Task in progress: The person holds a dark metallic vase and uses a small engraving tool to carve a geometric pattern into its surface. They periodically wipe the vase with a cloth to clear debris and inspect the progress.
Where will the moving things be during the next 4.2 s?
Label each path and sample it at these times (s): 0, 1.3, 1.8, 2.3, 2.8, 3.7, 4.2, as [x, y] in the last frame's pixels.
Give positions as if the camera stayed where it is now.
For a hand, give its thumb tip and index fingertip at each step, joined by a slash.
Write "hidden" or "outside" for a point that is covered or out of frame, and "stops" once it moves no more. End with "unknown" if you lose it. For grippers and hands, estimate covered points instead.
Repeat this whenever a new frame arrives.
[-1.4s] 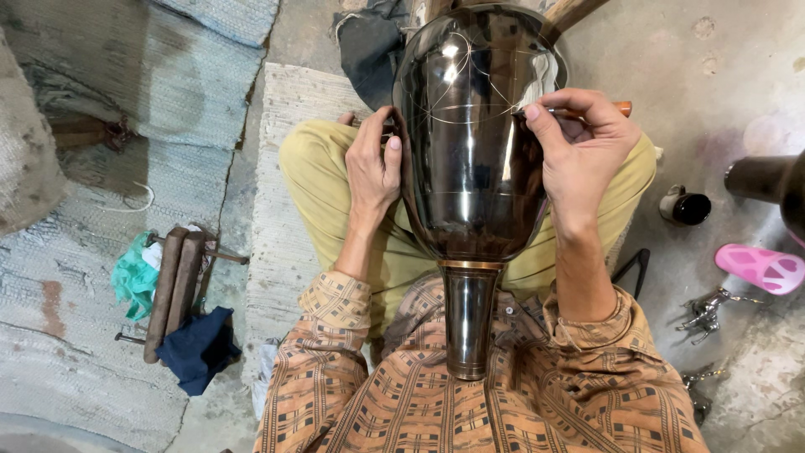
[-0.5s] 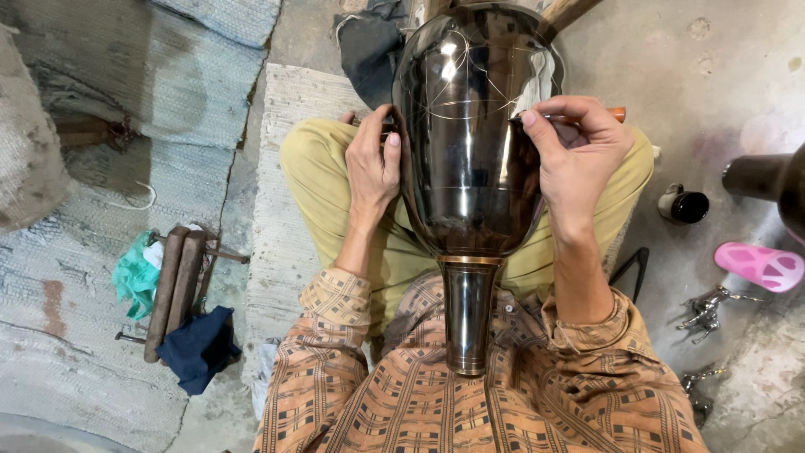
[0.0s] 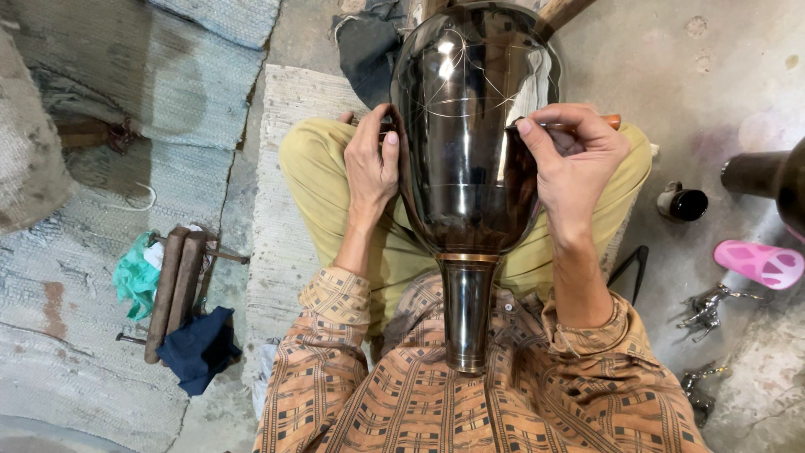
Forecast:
orange-handled engraving tool: [567, 123] [562, 151] [561, 164] [560, 172] [564, 172] [581, 169] [565, 92]
left hand: [390, 128]/[386, 104] [390, 128]/[386, 104] [389, 129]/[387, 105] [390, 128]/[387, 105] [392, 127]/[388, 104] [386, 143]/[397, 131] [388, 135]/[388, 114]
right hand: [523, 121]/[536, 119] [519, 150]/[532, 148] [518, 163]/[531, 161] [517, 171]/[528, 172] [529, 171]/[541, 167] [560, 150]/[563, 130] [521, 91]/[545, 58]

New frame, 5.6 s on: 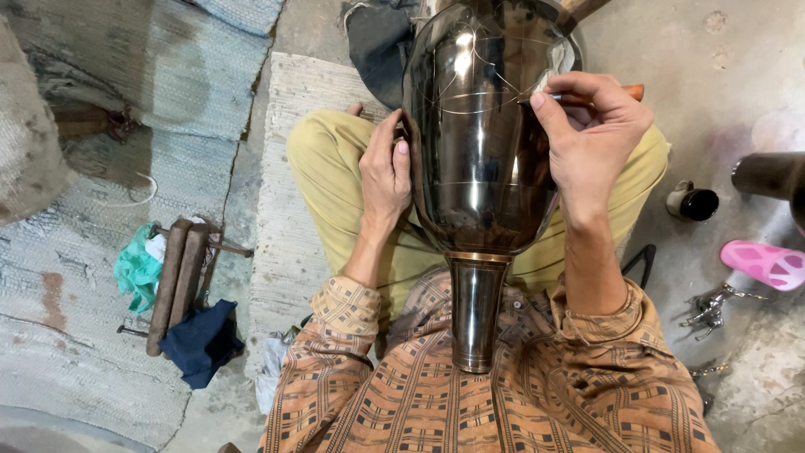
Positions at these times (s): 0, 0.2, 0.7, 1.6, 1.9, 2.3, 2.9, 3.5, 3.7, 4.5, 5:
orange-handled engraving tool: [587, 96] [586, 100] [585, 108] [584, 120] [581, 125] [580, 134] [575, 146] [574, 160] [573, 164] [638, 159] [586, 168]
left hand: [399, 137]/[397, 112] [399, 137]/[397, 112] [399, 136]/[396, 111] [400, 136]/[397, 111] [399, 136]/[398, 110] [400, 134]/[397, 110] [399, 134]/[397, 109] [399, 134]/[397, 109] [399, 134]/[397, 109] [396, 129]/[397, 96] [410, 132]/[403, 96]
right hand: [537, 92]/[550, 80] [537, 97]/[549, 86] [536, 106]/[549, 99] [536, 116]/[551, 109] [534, 121]/[547, 116] [533, 132]/[546, 128] [529, 144]/[543, 140] [529, 159]/[542, 154] [528, 163]/[541, 160] [617, 146]/[610, 137] [584, 140]/[573, 179]

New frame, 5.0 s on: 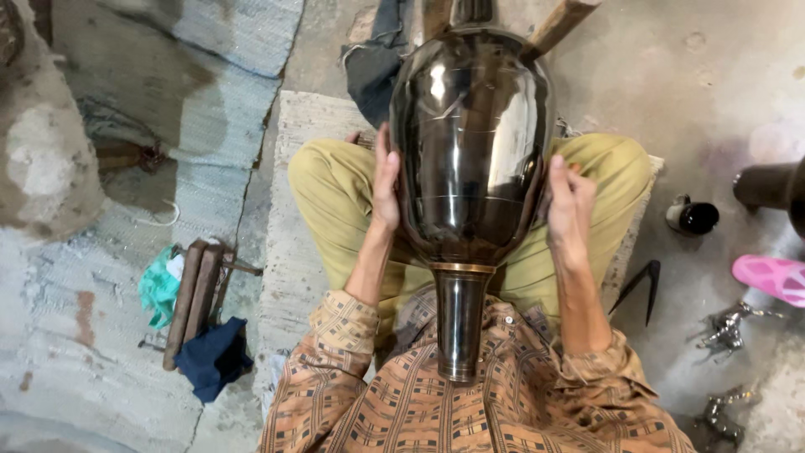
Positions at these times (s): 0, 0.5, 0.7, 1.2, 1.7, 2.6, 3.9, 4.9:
orange-handled engraving tool: [565, 184] [589, 140] [555, 120] [552, 113] [553, 116] [549, 125] [545, 151] [541, 171]
left hand: [392, 153]/[388, 121] [382, 155]/[383, 137] stops
right hand: [559, 158]/[554, 195] [552, 141]/[580, 103] [515, 119]/[541, 86] [508, 110]/[520, 100] [508, 112]/[520, 110] [506, 122]/[516, 120] [503, 147]/[513, 148] [502, 169]/[510, 171]

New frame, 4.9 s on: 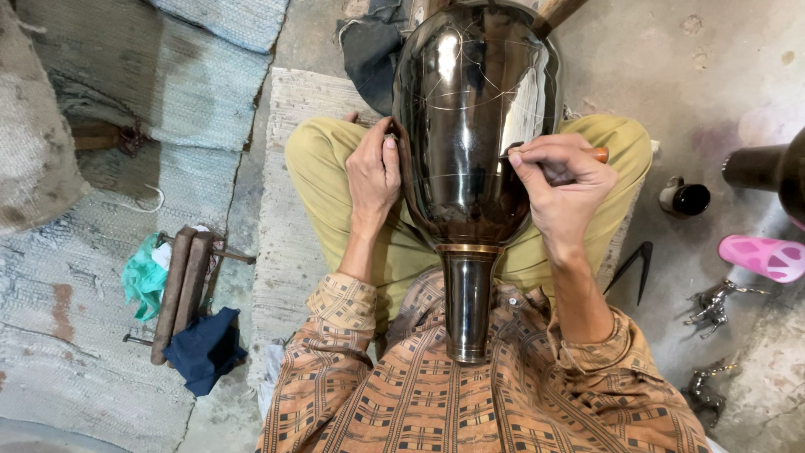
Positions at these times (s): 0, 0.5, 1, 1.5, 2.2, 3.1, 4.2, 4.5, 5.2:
orange-handled engraving tool: [557, 155] [555, 164] [556, 168] [571, 164] [588, 195] [579, 183] [581, 149] [595, 158] [572, 137]
left hand: [387, 135]/[390, 118] [387, 134]/[389, 118] [387, 134]/[391, 118] [390, 133]/[391, 117] [359, 79]/[366, 56] [340, 92]/[347, 51] [382, 109]/[383, 80] [383, 107]/[387, 84] [452, 138]/[416, 83]
right hand: [516, 154]/[524, 156] [512, 164]/[523, 165] [512, 168]/[521, 171] [535, 169]/[547, 162] [572, 185]/[570, 175] [551, 174]/[557, 165] [588, 129]/[557, 158] [590, 137]/[574, 125] [531, 134]/[542, 116]

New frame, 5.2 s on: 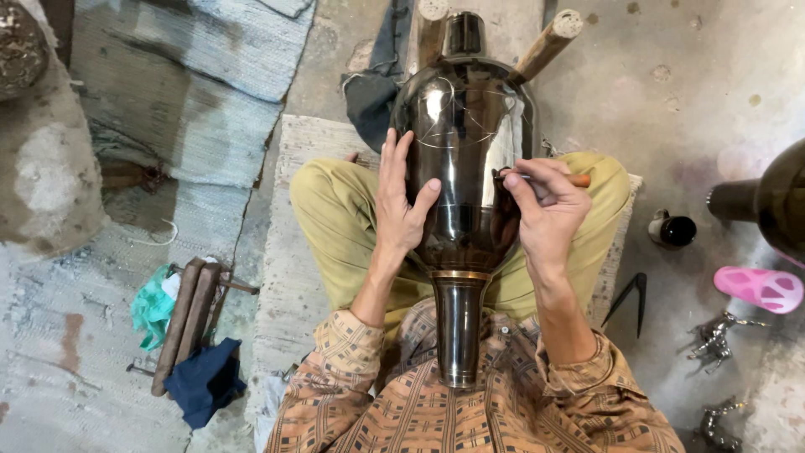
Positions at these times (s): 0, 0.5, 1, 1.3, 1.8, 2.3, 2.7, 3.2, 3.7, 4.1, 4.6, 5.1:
orange-handled engraving tool: [547, 179] [540, 176] [538, 181] [538, 185] [537, 191] [536, 195] [536, 199] [536, 203] [605, 198] [546, 218] [562, 227] [549, 223]
left hand: [439, 180]/[408, 132] [438, 181]/[406, 135] [437, 181]/[406, 134] [438, 181]/[406, 134] [434, 179]/[407, 133] [412, 173]/[402, 131] [393, 179]/[380, 130] [393, 179]/[385, 130] [384, 152]/[392, 116] [393, 148]/[385, 116] [383, 154]/[382, 130] [380, 135]/[383, 110]
right hand: [511, 176]/[519, 161] [502, 173]/[510, 166] [501, 178]/[508, 173] [502, 181]/[509, 177] [501, 187]/[507, 183] [499, 192]/[507, 189] [498, 195]/[506, 192] [498, 199]/[505, 197] [591, 181]/[573, 181] [539, 191]/[516, 211] [567, 200]/[539, 195] [533, 209]/[531, 221]

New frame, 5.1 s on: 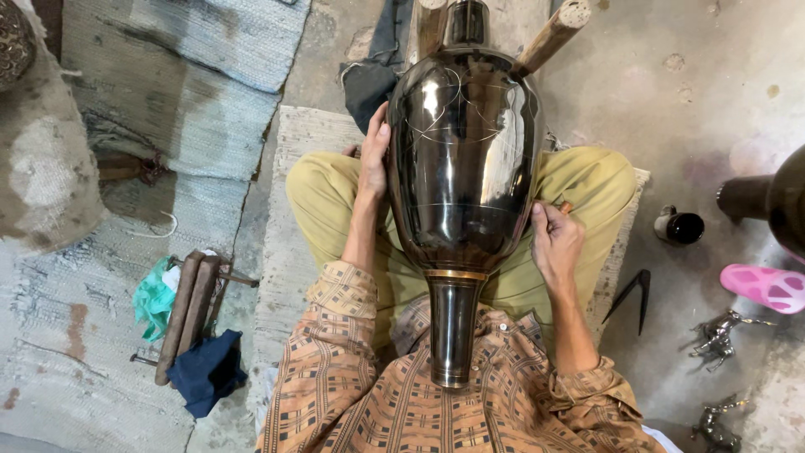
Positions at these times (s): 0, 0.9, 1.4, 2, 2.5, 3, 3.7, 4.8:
left hand: [384, 126]/[388, 101] [382, 126]/[387, 100] [382, 126]/[388, 102] [383, 127]/[388, 102] [383, 127]/[389, 103] [382, 127]/[387, 103] [382, 128]/[387, 105] [419, 147]/[390, 116]
right hand: [538, 203]/[536, 214] [535, 202]/[537, 197] [534, 205]/[537, 199] [534, 205]/[535, 199] [533, 205]/[534, 200] [532, 206]/[535, 200] [532, 207]/[533, 200] [553, 183]/[542, 218]

